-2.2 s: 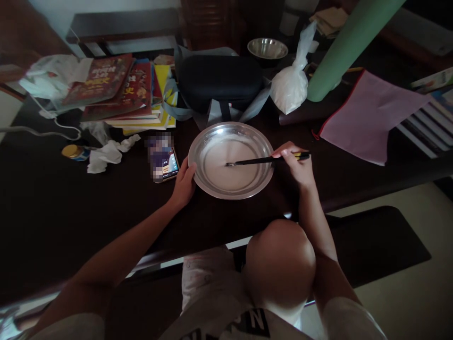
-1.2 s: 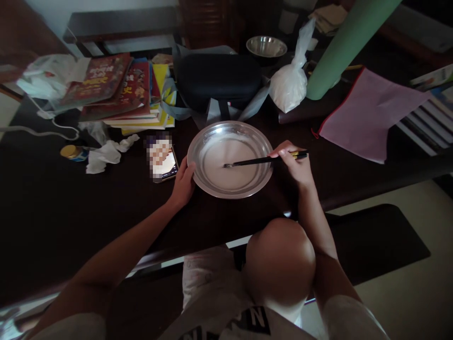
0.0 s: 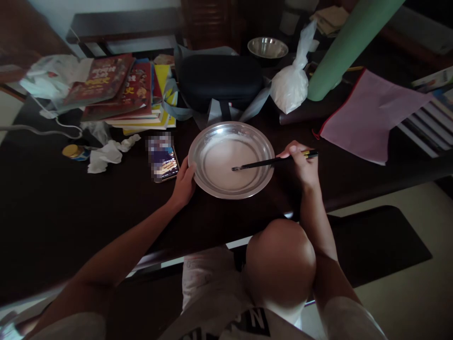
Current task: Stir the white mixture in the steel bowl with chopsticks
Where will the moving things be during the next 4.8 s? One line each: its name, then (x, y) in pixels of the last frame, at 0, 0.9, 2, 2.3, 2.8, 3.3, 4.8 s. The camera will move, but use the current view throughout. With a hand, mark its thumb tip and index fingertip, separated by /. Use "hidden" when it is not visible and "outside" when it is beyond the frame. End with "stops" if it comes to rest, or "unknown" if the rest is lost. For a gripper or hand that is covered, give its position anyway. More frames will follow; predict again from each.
pair of black chopsticks: (275, 161) (270, 158) (275, 160) (273, 158) (267, 163) (273, 158) (267, 163)

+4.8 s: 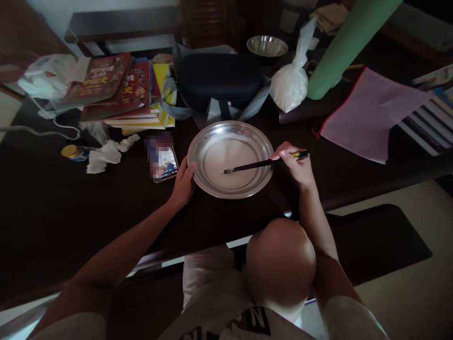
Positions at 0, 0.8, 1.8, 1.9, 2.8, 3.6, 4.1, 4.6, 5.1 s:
right hand: (280, 151)/(273, 159) (284, 147)/(276, 156) (283, 148)/(275, 157) (287, 145)/(278, 157) (283, 148)/(275, 157) (285, 146)/(276, 158) (281, 149)/(275, 158) (288, 145)/(278, 156) (283, 149)/(275, 156)

